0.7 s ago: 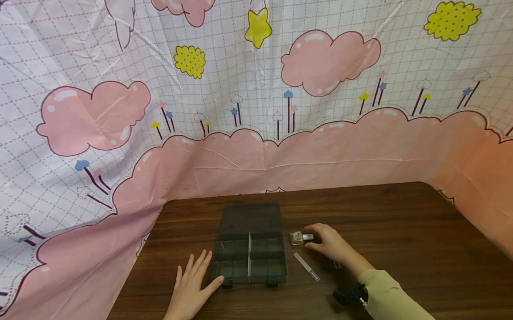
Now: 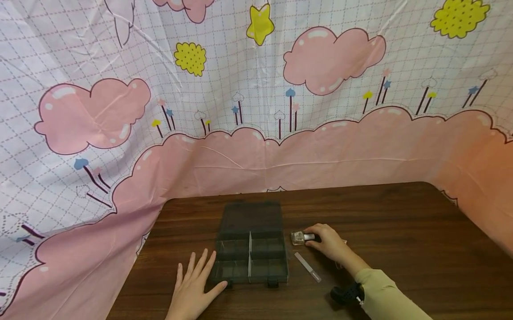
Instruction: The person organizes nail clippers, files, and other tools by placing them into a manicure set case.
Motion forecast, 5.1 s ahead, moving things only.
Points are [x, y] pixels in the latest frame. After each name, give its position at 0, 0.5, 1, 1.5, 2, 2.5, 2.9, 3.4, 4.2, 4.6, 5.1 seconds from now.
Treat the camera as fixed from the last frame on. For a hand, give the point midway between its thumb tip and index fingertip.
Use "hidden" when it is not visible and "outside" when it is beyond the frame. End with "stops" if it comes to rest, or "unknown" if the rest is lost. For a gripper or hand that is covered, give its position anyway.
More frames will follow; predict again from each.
clear nail polish bottle with white cap: [301, 238] [301, 238] [301, 239] [293, 235] [272, 254] [267, 267] [265, 270] stops
right hand: [307, 236] [307, 237] [307, 238] [299, 236] [279, 254] [274, 267] [272, 270] [273, 271] [302, 242] [336, 233] [340, 237]

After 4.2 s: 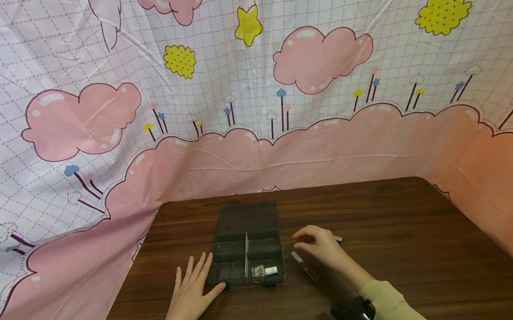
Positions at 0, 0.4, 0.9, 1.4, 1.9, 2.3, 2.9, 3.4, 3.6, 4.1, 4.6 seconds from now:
silver nail clippers: [337, 238] [337, 238] [331, 236] [330, 237] [325, 236] [305, 232] [269, 241] [264, 246] [264, 247] [263, 249] [261, 251]
right hand: [297, 241] [331, 230] [335, 235] [336, 238] [331, 236] [311, 233] [275, 240] [269, 243] stops

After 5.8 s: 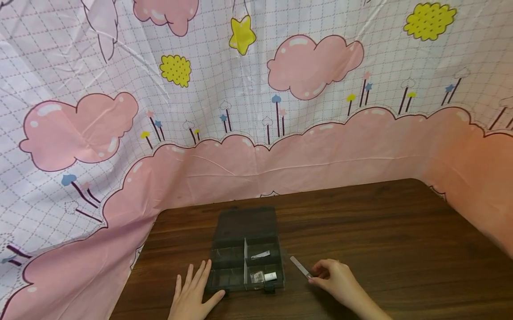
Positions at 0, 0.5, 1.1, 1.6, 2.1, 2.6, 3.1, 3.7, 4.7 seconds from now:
glass nail file: [303, 269] [303, 270] [303, 271] [300, 261] [251, 270] [232, 280] [229, 281] [227, 285] [228, 286]
right hand: [312, 276] [313, 282] [315, 277] [313, 268] [267, 272] [248, 278] [244, 277] [240, 276] [325, 256]

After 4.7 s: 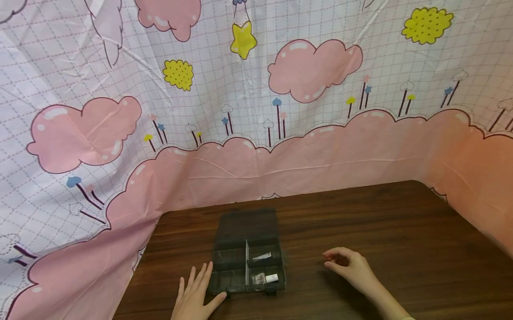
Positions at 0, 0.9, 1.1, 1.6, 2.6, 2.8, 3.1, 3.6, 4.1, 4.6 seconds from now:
clear artificial nail tip: hidden [339, 266] [338, 266] [339, 266] [273, 253] [257, 255] [240, 255] [233, 257] hidden hidden
right hand: [326, 258] [341, 264] [340, 265] [341, 265] [277, 252] [261, 254] [244, 254] [237, 257] stops

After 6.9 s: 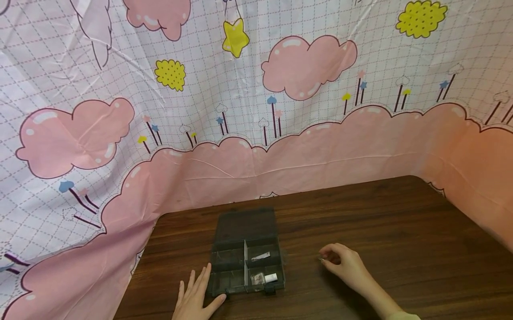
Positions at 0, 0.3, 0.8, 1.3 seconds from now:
clear artificial nail tip: [322, 259] [295, 251] [242, 250] [227, 256]
right hand: [323, 257] [298, 248] [245, 248] [231, 253]

